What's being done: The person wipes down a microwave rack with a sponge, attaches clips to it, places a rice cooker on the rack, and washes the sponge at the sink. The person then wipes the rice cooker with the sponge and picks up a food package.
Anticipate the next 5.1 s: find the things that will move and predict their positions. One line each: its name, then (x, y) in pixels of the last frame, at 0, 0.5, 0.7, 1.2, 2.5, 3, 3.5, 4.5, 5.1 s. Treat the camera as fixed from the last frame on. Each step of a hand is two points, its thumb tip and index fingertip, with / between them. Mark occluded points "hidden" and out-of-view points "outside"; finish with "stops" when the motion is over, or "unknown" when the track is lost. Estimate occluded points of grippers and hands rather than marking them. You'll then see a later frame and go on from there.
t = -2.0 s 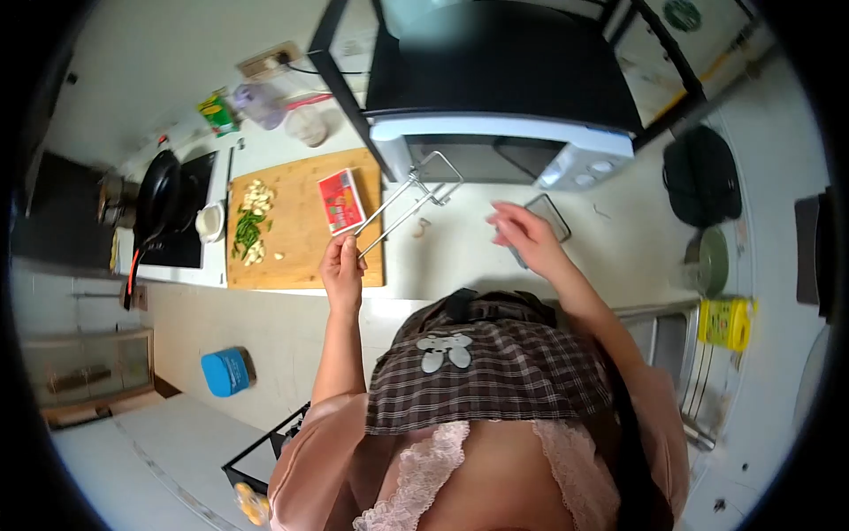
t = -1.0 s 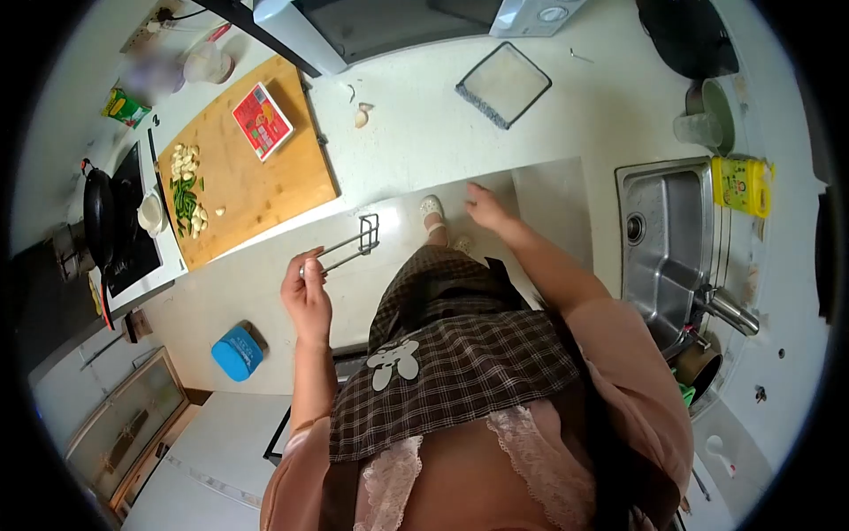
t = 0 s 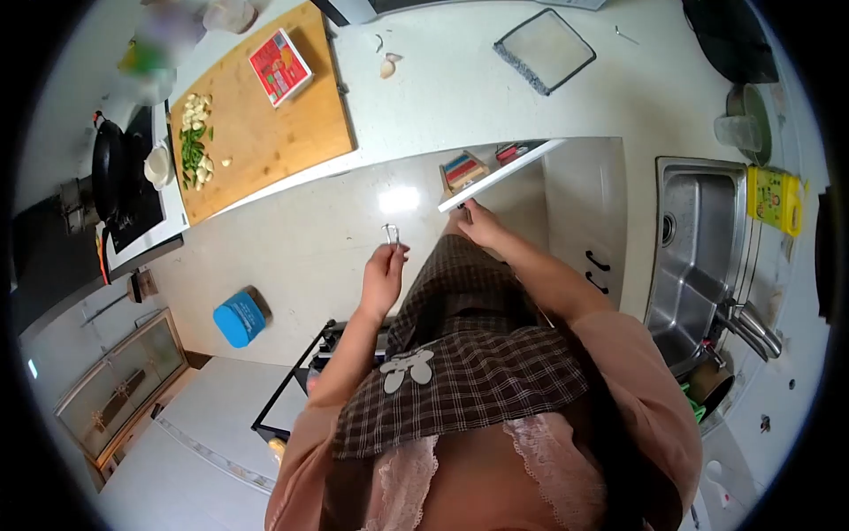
metal wire clip tongs: (393, 238) (465, 181) (483, 178) (387, 188) hidden hidden hidden hidden hidden
white cabinet door: (501, 174) (529, 199) (529, 200) (479, 165) hidden hidden hidden hidden hidden
left hand: (400, 250)/(404, 252) (478, 199)/(478, 199) (482, 194)/(482, 195) (401, 199)/(405, 206) (447, 65)/(448, 60) (476, 56)/(470, 56) (475, 67)/(467, 67) (459, 110)/(454, 106) (441, 134)/(437, 129)
right hand: (459, 223)/(463, 200) (494, 263)/(498, 240) (493, 263)/(496, 238) (452, 225)/(458, 198) unknown

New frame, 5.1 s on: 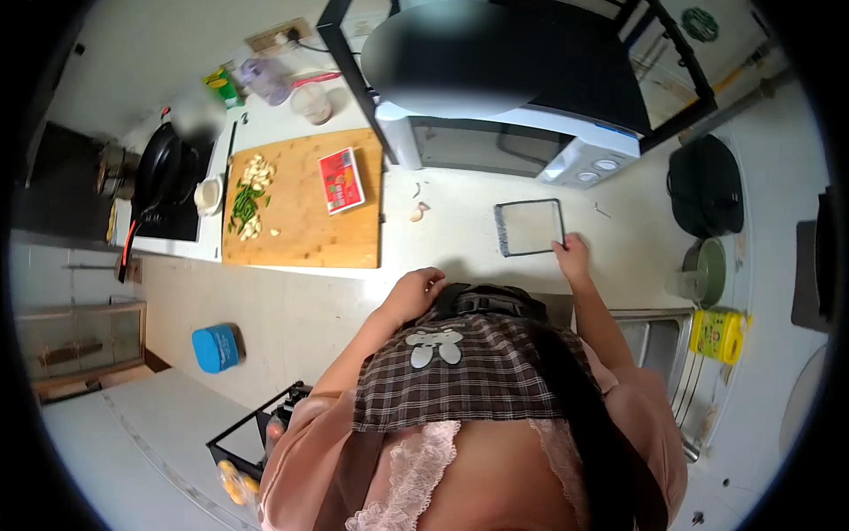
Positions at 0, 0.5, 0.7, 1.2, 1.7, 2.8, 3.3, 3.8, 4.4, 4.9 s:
gray and white sponge cloth: (529, 227) (517, 231) (512, 226) (504, 222) stops
dark green rice cooker: (704, 186) (704, 186) (704, 186) (704, 186) (704, 186) (704, 186) (704, 186) (701, 190) (694, 189) (659, 213)
left hand: (442, 284)/(440, 277) (428, 275)/(426, 271) (428, 285)/(426, 280) (440, 232)/(440, 227) (479, 5)/outside (500, 93)/(509, 72) (570, 217)/(583, 214) (622, 241)/(626, 234) (706, 193)/(690, 162) (659, 201)/(651, 180)
right hand: (552, 243)/(562, 242) (534, 257)/(546, 262) (524, 255)/(538, 263) (523, 251)/(530, 256) (536, 268)/(542, 273) (548, 289)/(550, 291) (612, 269)/(610, 271) (739, 223)/(746, 226) (730, 220)/(729, 233) (703, 257)/(703, 265)

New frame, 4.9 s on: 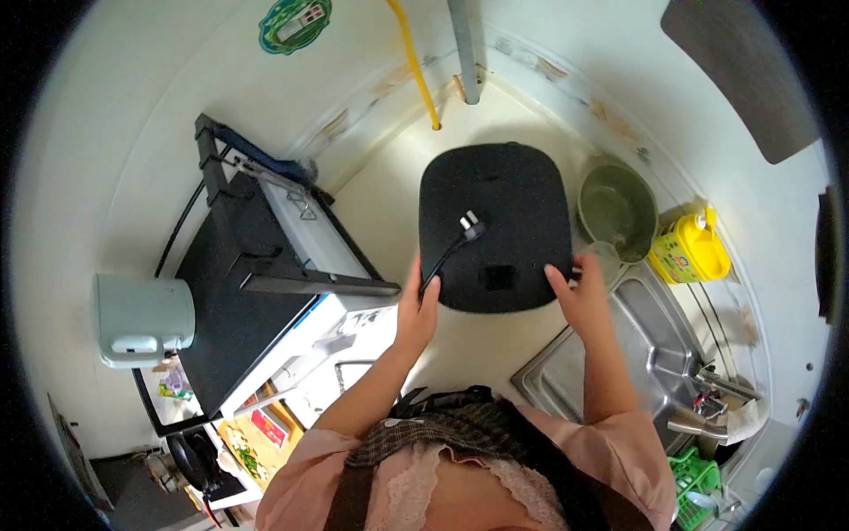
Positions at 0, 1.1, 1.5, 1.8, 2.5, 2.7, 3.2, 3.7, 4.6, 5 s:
dark green rice cooker: (495, 227) (512, 433) (320, 489) (171, 387) (186, 265) (188, 262) (193, 269) (183, 284) (195, 295) (195, 295)
left hand: (435, 281)/(418, 257) outside/(335, 527) outside (212, 501)/(156, 462) (176, 370)/(147, 337) (176, 364)/(146, 335) (182, 371)/(150, 346) (181, 374)/(155, 348) (206, 397)/(192, 384) (240, 409)/(233, 401)
right hand: (551, 267)/(571, 258) (626, 501)/(640, 442) outside (197, 521)/(201, 449) (148, 289)/(179, 256) (149, 283)/(188, 245) (145, 267)/(199, 226) (123, 298)/(137, 264) (315, 343)/(313, 329) (378, 405)/(368, 383)

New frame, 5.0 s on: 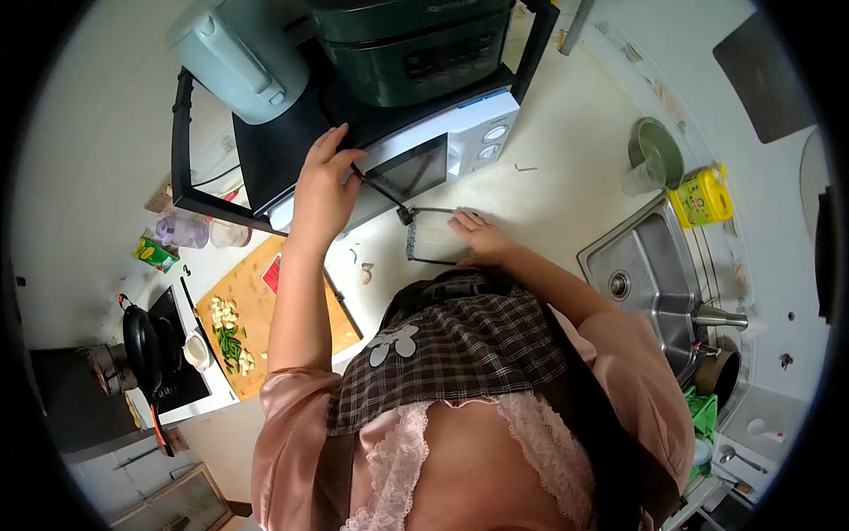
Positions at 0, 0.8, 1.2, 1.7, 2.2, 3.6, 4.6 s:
gray and white sponge cloth: (440, 236) (543, 269) (636, 290) (662, 322) (657, 328) (675, 307) (673, 314)
left hand: (356, 174)/(359, 155) (544, 248)/(540, 236) (642, 274)/(637, 273) (673, 296)/(666, 304) (674, 298)/(667, 300) (673, 289)/(663, 291) (680, 292)/(674, 303)
right hand: (460, 253)/(455, 226) (572, 278)/(557, 270) (664, 314)/(668, 310) (687, 301)/(694, 297) (682, 318)/(675, 313) (697, 315)/(694, 308) (686, 308)/(682, 303)

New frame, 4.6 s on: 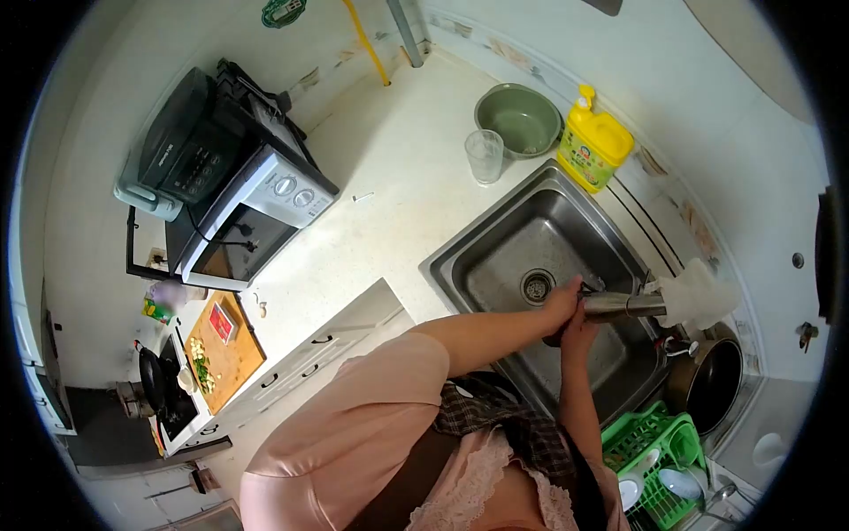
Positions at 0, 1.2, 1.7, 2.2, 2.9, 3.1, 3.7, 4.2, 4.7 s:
gray and white sponge cloth: (573, 311) (554, 300) (540, 298) (549, 299) (540, 292) (550, 274) (536, 303) hidden hidden
left hand: (578, 279)/(581, 296) (567, 276)/(554, 272) (523, 252)/(561, 268) (567, 284)/(562, 273) (547, 263)/(524, 263) (526, 229)/(552, 240) (574, 254)/(576, 270) (532, 265)/(530, 263) (516, 281)/(505, 271)
right hand: (579, 301)/(582, 294) (573, 295)/(555, 295) (553, 304)/(534, 288) (546, 299)/(537, 297) (521, 297)/(529, 291) (555, 283)/(535, 286) (529, 294)/(526, 292) (498, 291)/(506, 284) (489, 308)/(499, 293)

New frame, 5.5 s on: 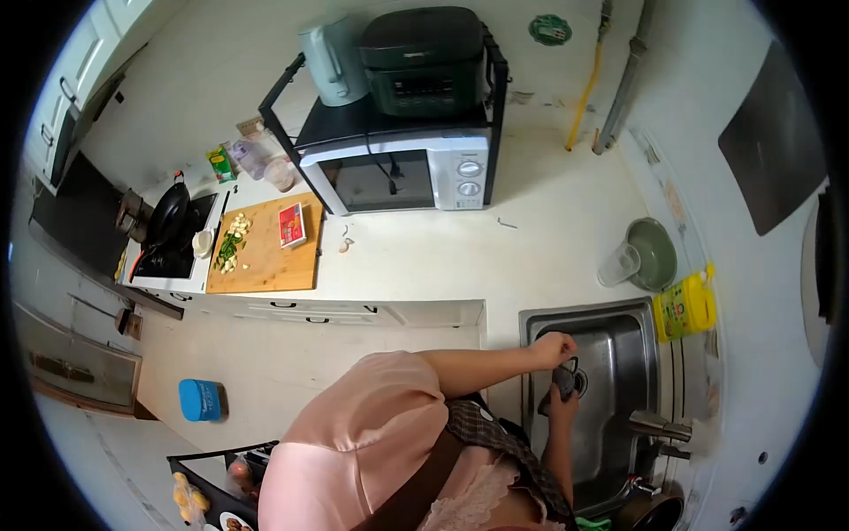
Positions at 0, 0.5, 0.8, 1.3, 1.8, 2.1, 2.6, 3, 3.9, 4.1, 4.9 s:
gray and white sponge cloth: (565, 380) (520, 324) (500, 237) (413, 101) (432, 1) (420, 18) (417, 6) (392, 26) (420, 13) (385, 25) (384, 35)
left hand: (568, 358)/(571, 350) (533, 324)/(525, 295) (458, 247)/(464, 239) (387, 100)/(395, 91) (391, 38)/(394, 27) (402, 53)/(401, 39) unknown
right hand: (557, 382)/(564, 386) (513, 334)/(523, 325) (536, 249)/(526, 244) (447, 87)/(448, 90) (449, 17)/outside (410, 30)/(427, 17) (396, 12)/(417, 6) (398, 31)/(401, 31) (423, 28)/(409, 19) (385, 29)/(396, 28) (389, 56)/(378, 41)

